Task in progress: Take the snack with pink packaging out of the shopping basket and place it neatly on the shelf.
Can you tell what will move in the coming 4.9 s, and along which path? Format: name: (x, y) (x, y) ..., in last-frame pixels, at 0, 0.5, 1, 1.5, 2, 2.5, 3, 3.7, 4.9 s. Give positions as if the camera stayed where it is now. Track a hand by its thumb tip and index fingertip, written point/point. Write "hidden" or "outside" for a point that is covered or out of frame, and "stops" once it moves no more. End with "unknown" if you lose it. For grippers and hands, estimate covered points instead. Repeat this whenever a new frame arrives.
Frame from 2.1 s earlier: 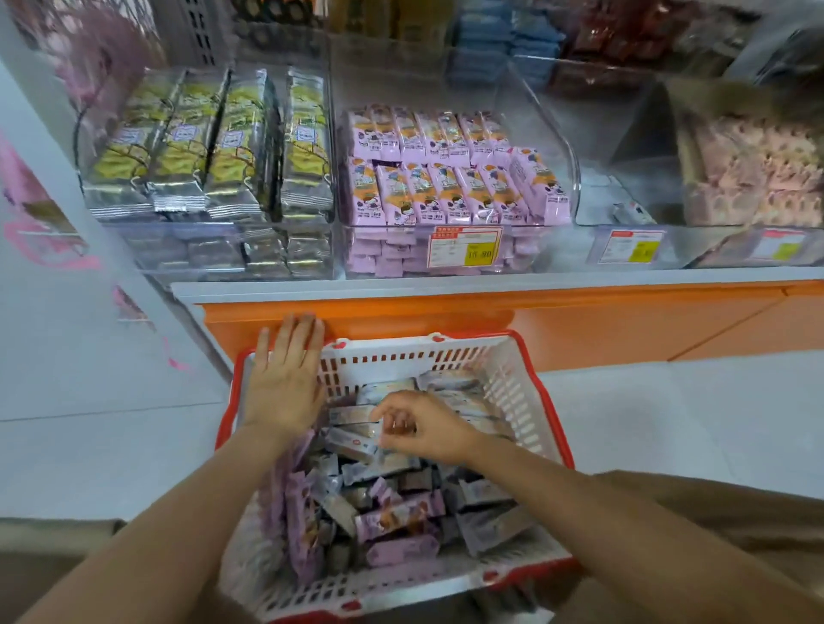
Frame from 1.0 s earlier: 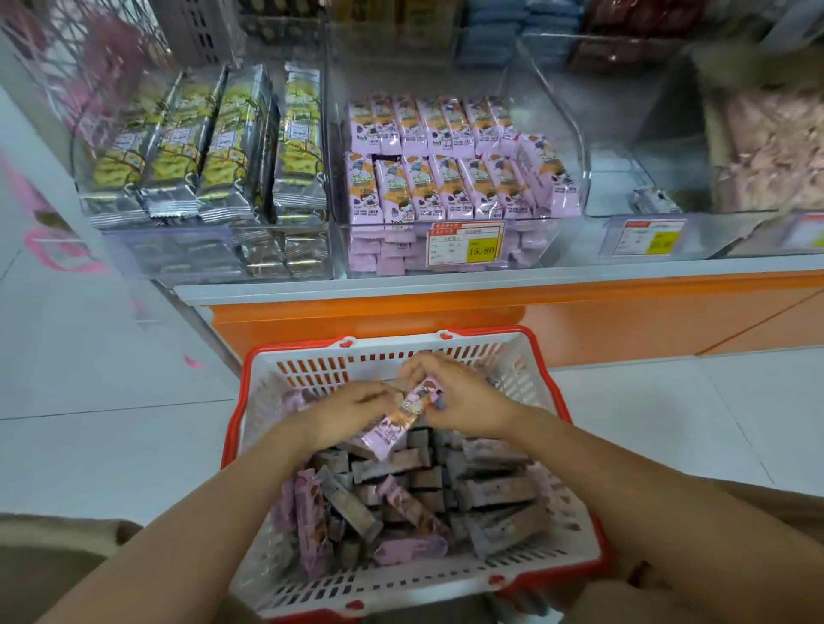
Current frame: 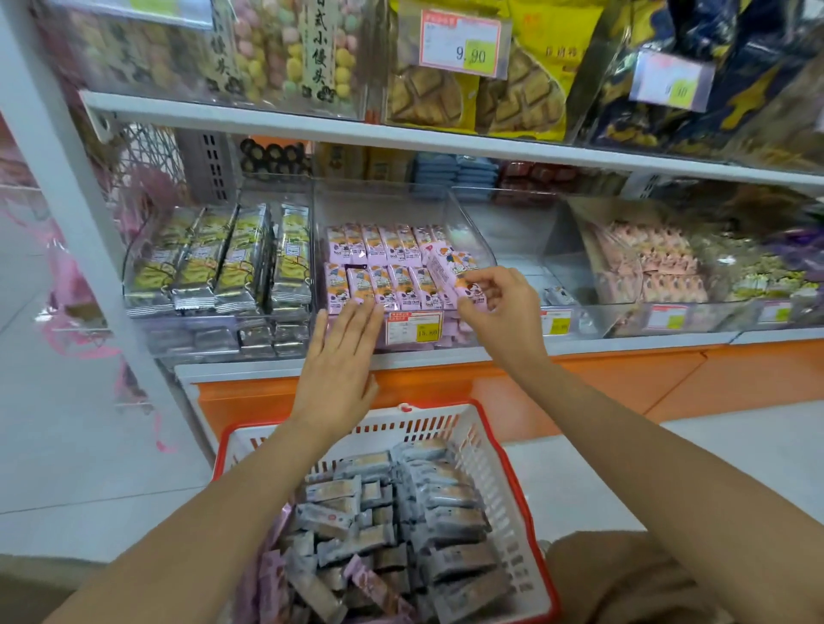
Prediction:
pink snack packet: (379, 589) (379, 589) (379, 589) (363, 582) (361, 550) (382, 421) (416, 325) (429, 279) (430, 280)
left hand: (368, 376)/(373, 308) (356, 375)/(370, 314) (310, 458)/(311, 389) (301, 453)/(301, 391) (306, 449)/(303, 388) (381, 405)/(375, 428) (371, 316)/(373, 333) (360, 367)/(368, 308) (293, 447)/(291, 388)
right hand: (462, 301)/(462, 279) (446, 290)/(454, 276) (368, 471)/(365, 462) (358, 582)/(364, 560) (347, 541)/(358, 520) (385, 429)/(381, 401) (432, 355)/(438, 325) (410, 281)/(430, 279) outside/(363, 613)

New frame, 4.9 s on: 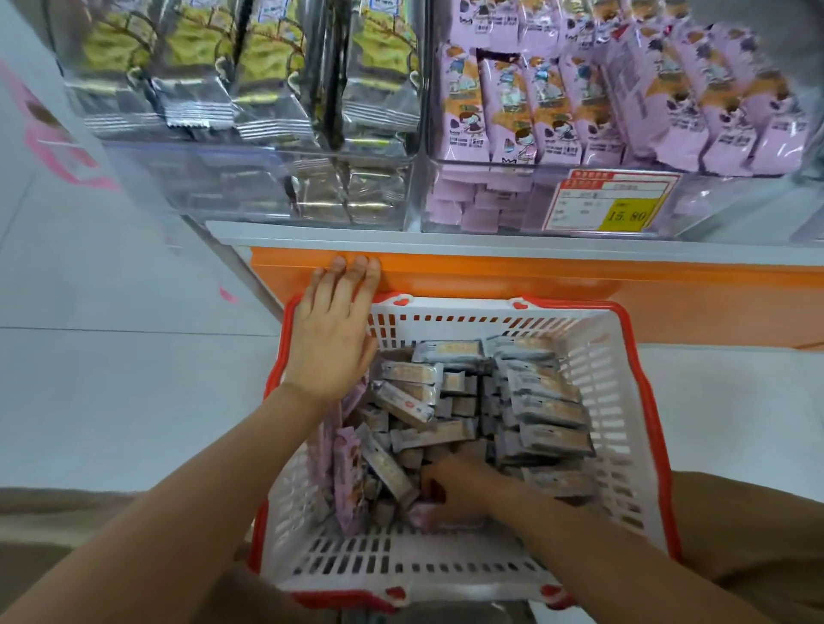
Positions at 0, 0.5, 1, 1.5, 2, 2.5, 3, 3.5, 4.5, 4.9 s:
pink snack packet: (438, 516) (444, 470) (524, 326) (566, 302) (653, 84) (620, 94) stops
pink snack packet: hidden hidden hidden (352, 403) (352, 403) (352, 403) (352, 403) (353, 390) (369, 365) (394, 348)
left hand: (369, 333)/(369, 261) (369, 334)/(369, 262) (503, 334)/(483, 371) (555, 223)/(548, 308) (482, 265)/(514, 145) (433, 286)/(466, 229) (342, 334)/(353, 261) (342, 322)/(340, 264) (346, 343)/(348, 283) (407, 341)/(401, 331)
right hand: (414, 517)/(434, 496) (419, 458)/(412, 434) (557, 310)/(541, 298) (602, 332)/(614, 288) (650, 102)/(714, 79) (591, 117)/(613, 98) (399, 369)/(397, 356) (358, 383)/(365, 369) (378, 347)/(385, 324) (390, 316)/(402, 280)

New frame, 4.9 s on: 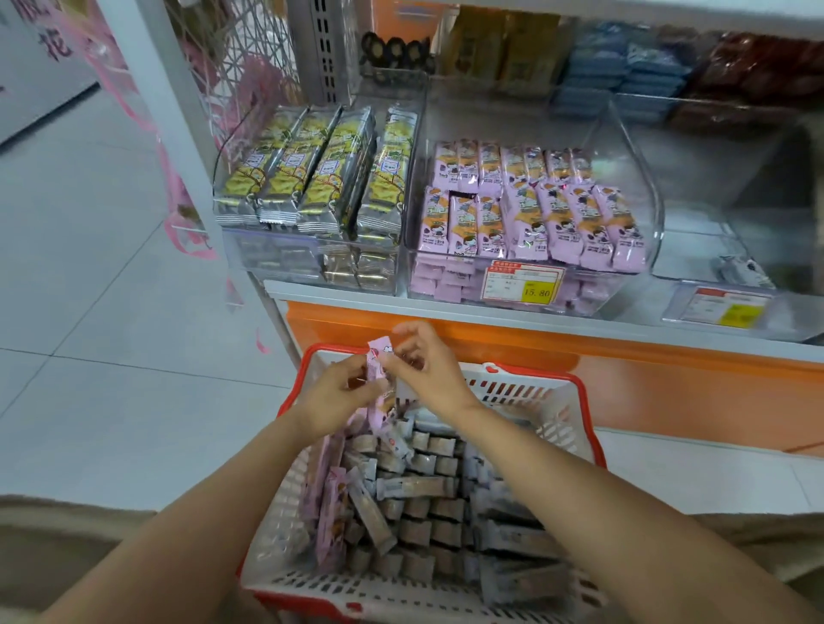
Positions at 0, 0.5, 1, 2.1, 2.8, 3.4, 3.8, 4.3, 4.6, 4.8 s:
pink snack packet: (380, 383) (395, 360) (439, 277) (497, 218) stops
pink snack packet: (332, 517) (332, 517) (332, 517) (332, 517) (332, 517) (329, 510) (338, 490) (357, 417) (373, 377) (404, 344)
left hand: (390, 378)/(389, 374) (392, 352)/(396, 359) (375, 316)/(382, 280) (377, 381)/(389, 347) (338, 409)/(331, 349) (348, 399)/(330, 350) (339, 407)/(331, 352) (351, 374)/(334, 400) (358, 341)/(348, 376) (353, 306)/(376, 331)
right hand: (379, 356)/(391, 332) (395, 401)/(406, 354) (437, 324)/(456, 273) (417, 337)/(420, 324) (353, 487)/(355, 466) (321, 517)/(333, 474) (334, 497)/(350, 461) (361, 428)/(372, 387) (394, 409)/(392, 371) (426, 382)/(424, 349)

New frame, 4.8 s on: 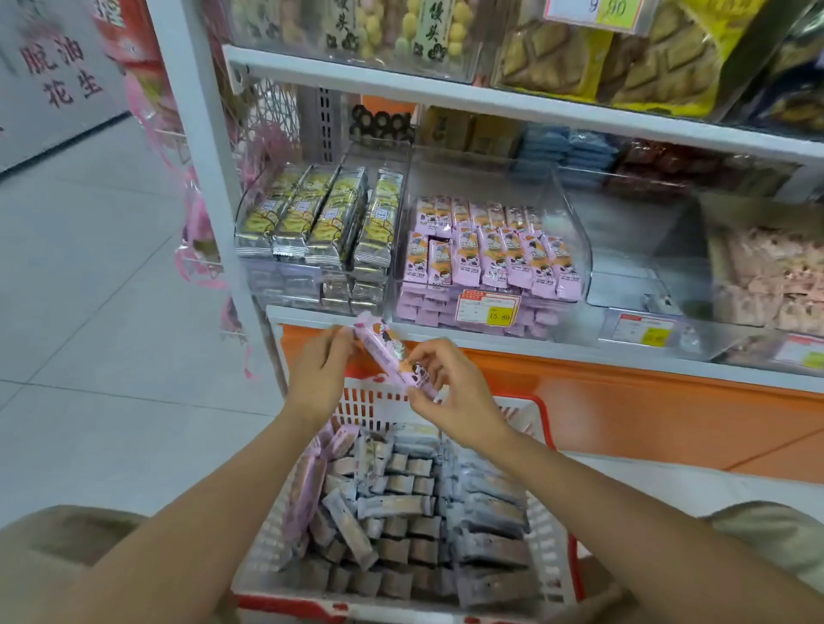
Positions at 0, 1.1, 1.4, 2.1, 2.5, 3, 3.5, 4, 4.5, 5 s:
pink snack packet: (393, 355) (445, 253) stops
pink snack packet: (308, 489) (308, 489) (308, 489) (308, 491) (324, 457) (356, 400) (414, 316) (419, 256) stops
left hand: (349, 325)/(368, 346) (346, 367)/(350, 319) (295, 447)/(293, 412) (295, 443)/(284, 405) (290, 440)/(285, 407) (339, 380)/(348, 390) (343, 338)/(345, 305) (355, 329)/(350, 264) (332, 359)/(338, 319) (282, 450)/(285, 400)
right hand: (410, 389)/(409, 360) (385, 314)/(381, 310) (340, 437)/(342, 430) (296, 497)/(306, 490) (323, 463)/(334, 446) (367, 419)/(369, 395) (426, 342)/(433, 325) (410, 259)/(420, 252) (389, 317)/(376, 307) (347, 475)/(340, 463)

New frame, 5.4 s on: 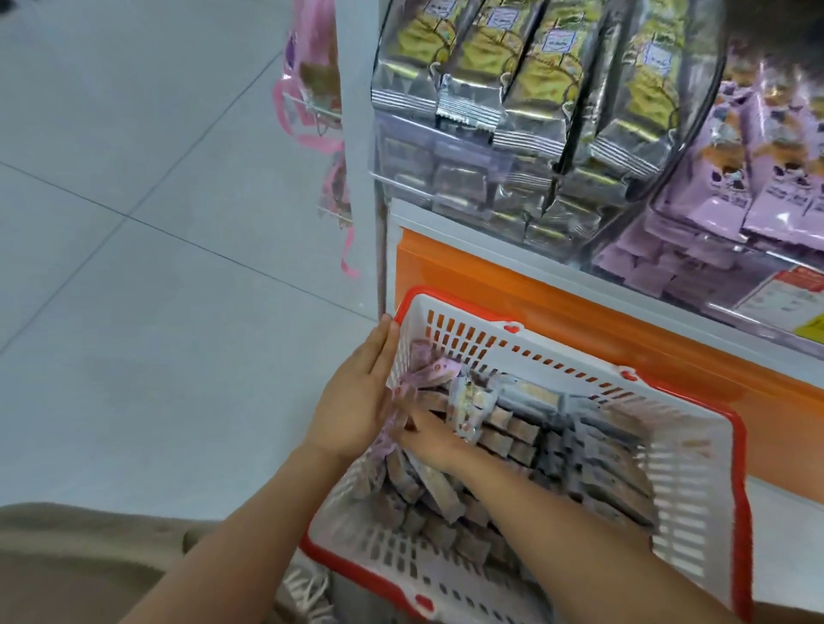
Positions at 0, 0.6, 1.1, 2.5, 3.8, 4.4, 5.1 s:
pink snack packet: (391, 425) (429, 387) (520, 373) outside outside stops
left hand: (387, 389)/(393, 325) (392, 379)/(393, 325) (504, 338)/(495, 336) (732, 206)/(723, 161) (718, 237)/(736, 180) (417, 343)/(435, 292) (411, 347)/(413, 298)
right hand: (382, 427)/(386, 398) (415, 419)/(425, 386) (535, 383)/(517, 375) outside outside (513, 340)/(508, 325) (427, 383)/(439, 361)

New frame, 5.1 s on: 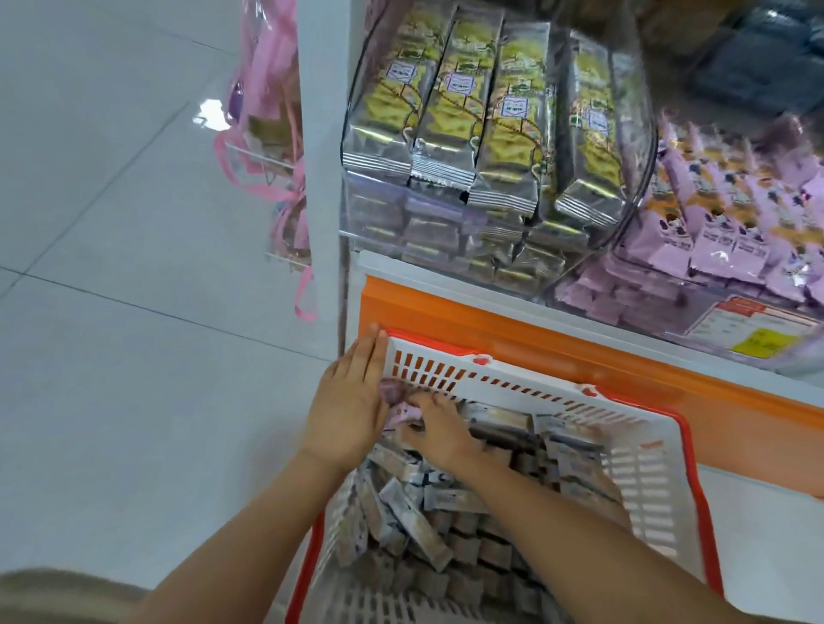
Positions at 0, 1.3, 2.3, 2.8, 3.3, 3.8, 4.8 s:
pink snack packet: (403, 414) (571, 394) outside (767, 161) (770, 148) stops
left hand: (385, 393)/(379, 341) (588, 418)/(590, 424) (701, 311)/(707, 222) (626, 285)/(690, 210) (650, 290)/(688, 214) (522, 381)/(527, 328) (378, 408)/(380, 351)
right hand: (399, 424)/(408, 398) (633, 401)/(647, 351) outside (803, 135)/(814, 149) outside/(823, 140) (627, 364)/(614, 372) (383, 418)/(386, 378)

